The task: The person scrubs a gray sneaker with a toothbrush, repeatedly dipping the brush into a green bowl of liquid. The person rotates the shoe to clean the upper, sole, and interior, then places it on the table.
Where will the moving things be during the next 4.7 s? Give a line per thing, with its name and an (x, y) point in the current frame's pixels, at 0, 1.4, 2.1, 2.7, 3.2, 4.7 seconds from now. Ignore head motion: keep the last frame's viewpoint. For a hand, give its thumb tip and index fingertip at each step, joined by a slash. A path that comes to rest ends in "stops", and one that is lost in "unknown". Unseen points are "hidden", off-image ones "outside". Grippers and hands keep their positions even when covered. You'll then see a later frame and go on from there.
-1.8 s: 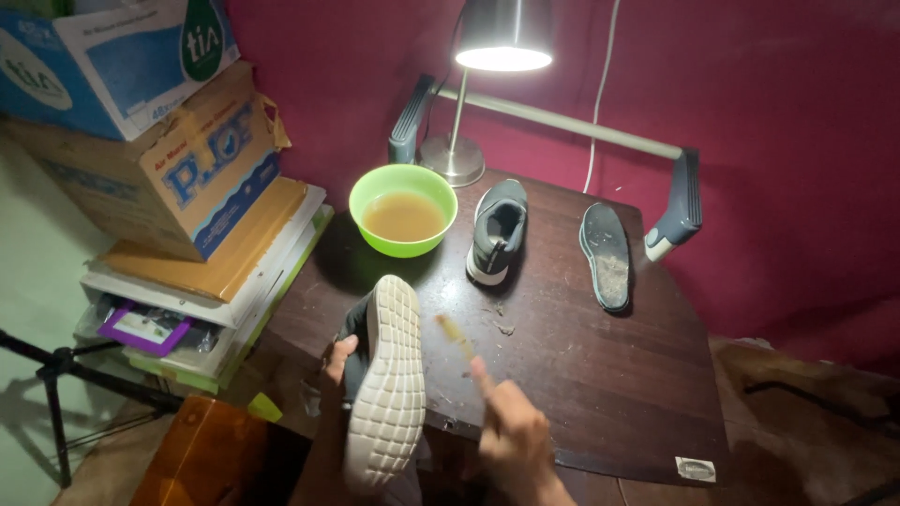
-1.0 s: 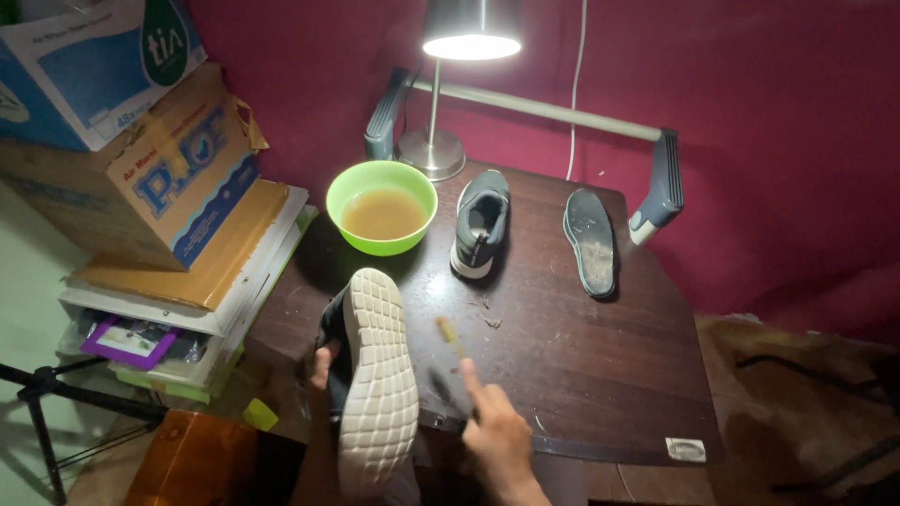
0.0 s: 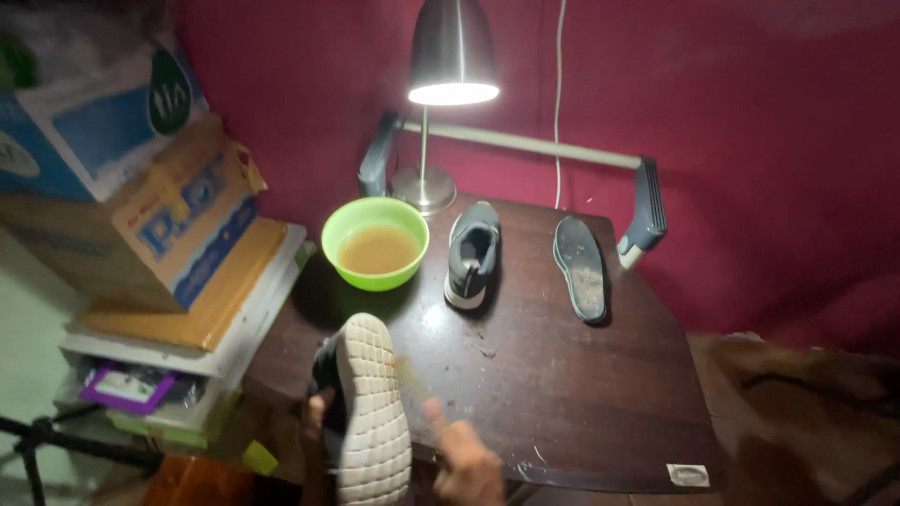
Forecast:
gray sneaker with white sole: (366, 410) (369, 391) (381, 386) (380, 382) (354, 362) (372, 354)
yellow toothbrush: (418, 388) (457, 354) (459, 402) (464, 367) (447, 430) (444, 377)
left hand: (301, 375)/(310, 362) (313, 365)/(315, 376) (339, 359)/(343, 363) (335, 357)/(343, 360) (304, 350)/(333, 326) (385, 369)/(385, 330)
right hand: (439, 452)/(430, 402) (482, 417)/(464, 373) (486, 445)/(471, 420) (489, 439)/(467, 396) (468, 452)/(464, 476) (490, 450)/(459, 391)

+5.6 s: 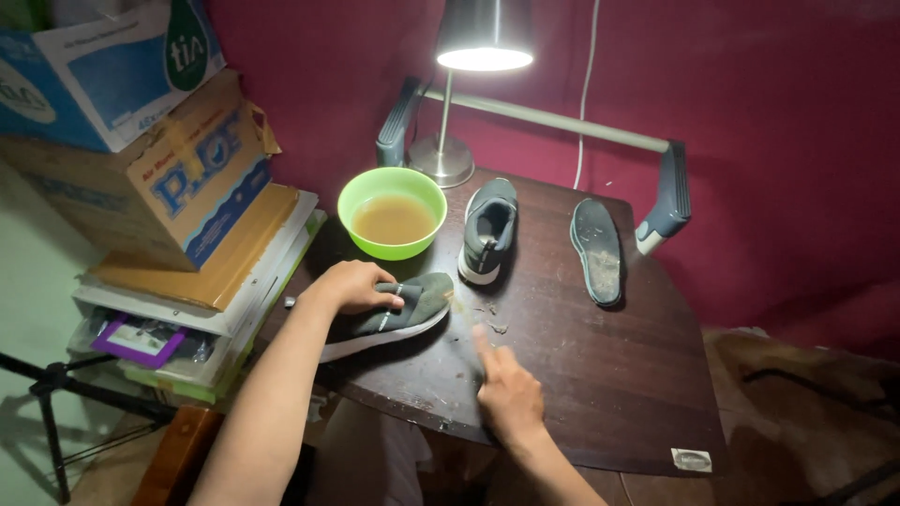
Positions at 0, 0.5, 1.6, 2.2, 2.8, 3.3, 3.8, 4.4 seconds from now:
yellow toothbrush: (465, 318) (466, 311) (414, 357) (403, 351) (450, 370) (430, 387) (435, 387) (443, 387)
left hand: (403, 305)/(394, 291) (373, 302)/(364, 266) (353, 348)/(347, 312) (351, 349)/(350, 315) (380, 349)/(374, 334) (285, 331)/(279, 331) (379, 343)/(376, 337) (253, 335)/(256, 351)
right hand: (498, 378)/(477, 329) (490, 391)/(475, 330) (464, 424)/(429, 372) (454, 433)/(415, 367) (492, 443)/(463, 384) (455, 451)/(442, 402) (450, 444)/(446, 403) (456, 442)/(456, 401)

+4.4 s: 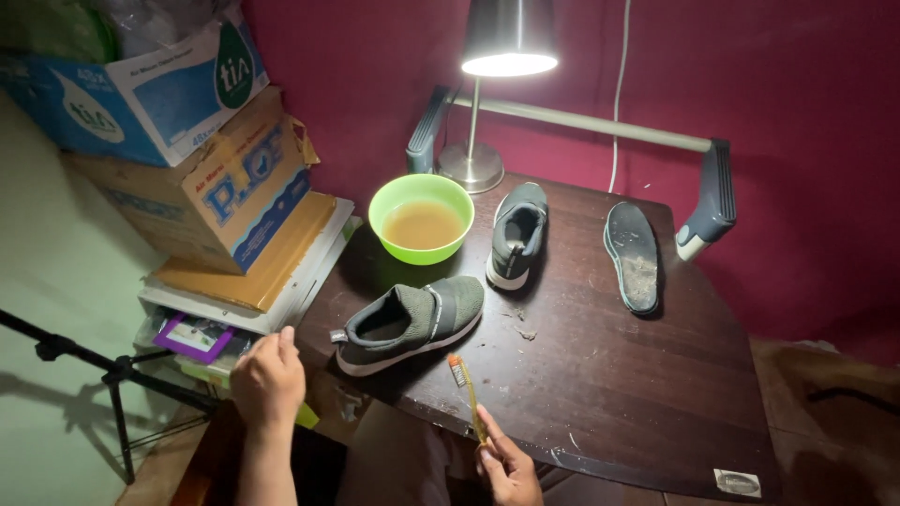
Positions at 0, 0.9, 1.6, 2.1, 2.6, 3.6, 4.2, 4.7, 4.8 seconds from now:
gray sneaker with white sole: (412, 323) (415, 331) (428, 350) (434, 338) (460, 352) (419, 360) stops
yellow toothbrush: (470, 392) (429, 336) (500, 316) (457, 334) (461, 356) (419, 334) (440, 345) (431, 359) (427, 364)
left hand: (289, 334)/(292, 350) (379, 372)/(361, 333) (370, 393)/(393, 373) (383, 398)/(398, 374) (440, 423)/(455, 408) (390, 363)/(376, 352) (371, 353)/(366, 331) (382, 357)/(384, 358) (382, 355)/(385, 359)
right hand: (483, 448)/(483, 407) (462, 409)/(443, 349) (529, 399)/(507, 341) (503, 383)/(481, 342) (521, 367)/(484, 351) (434, 352)/(432, 336) (482, 357)/(468, 347) (482, 383)/(447, 371) (469, 387)/(434, 371)

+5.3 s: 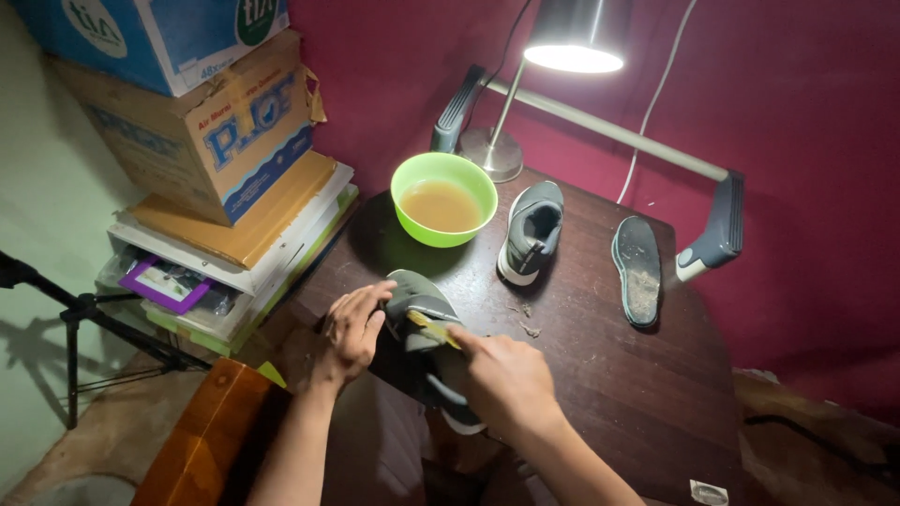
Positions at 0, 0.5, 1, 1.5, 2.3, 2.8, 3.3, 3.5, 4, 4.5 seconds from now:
gray sneaker with white sole: (430, 343) (441, 318) (444, 319) (450, 313) (456, 319) (455, 322) (454, 310) (445, 315) (452, 322) (440, 325)
yellow toothbrush: (440, 332) (470, 310) (446, 340) (446, 323) (447, 339) (449, 347) (458, 329) (458, 329) (460, 358) (489, 344)
left hand: (379, 316)/(393, 287) (396, 331)/(407, 314) (402, 322)/(403, 317) (395, 314)/(402, 314) (400, 319)/(403, 305) (394, 337)/(397, 291) (395, 345)/(409, 310) (389, 345)/(385, 309) (374, 320)/(392, 306) (360, 328)/(375, 311)
right hand: (453, 364)/(448, 344) (479, 334)/(464, 331) (492, 362)/(455, 340) (492, 352)/(455, 326) (480, 376)/(467, 361) (475, 374)/(462, 370) (488, 363)/(479, 360) (485, 353)/(470, 359) (499, 384)/(480, 368) (516, 379)/(512, 369)

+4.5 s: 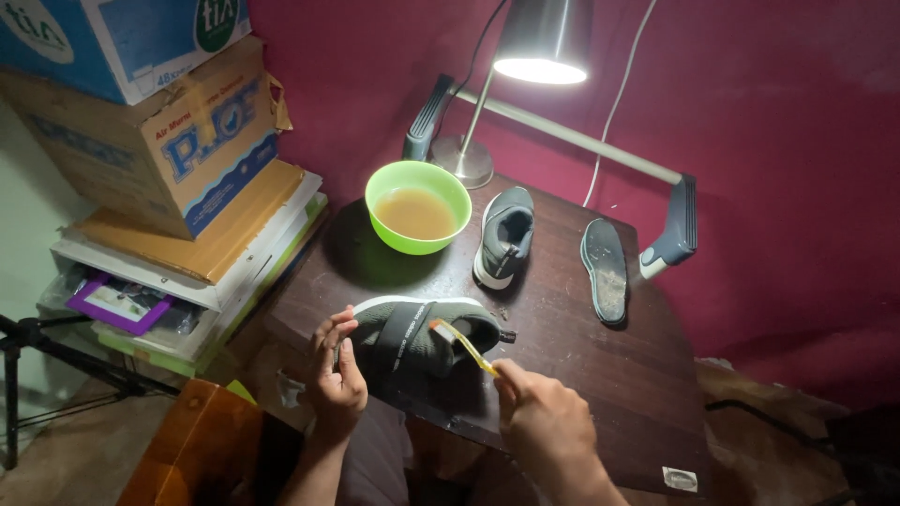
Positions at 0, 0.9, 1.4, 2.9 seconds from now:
yellow toothbrush: (471, 350) (445, 342) (444, 354) (498, 312)
left hand: (340, 341)/(356, 324) (344, 329)/(348, 302) (346, 322)/(338, 291) (350, 335)/(327, 302)
right hand: (498, 383)/(494, 373) (475, 383)/(456, 350) (480, 367)/(459, 357) (531, 358)/(513, 339)

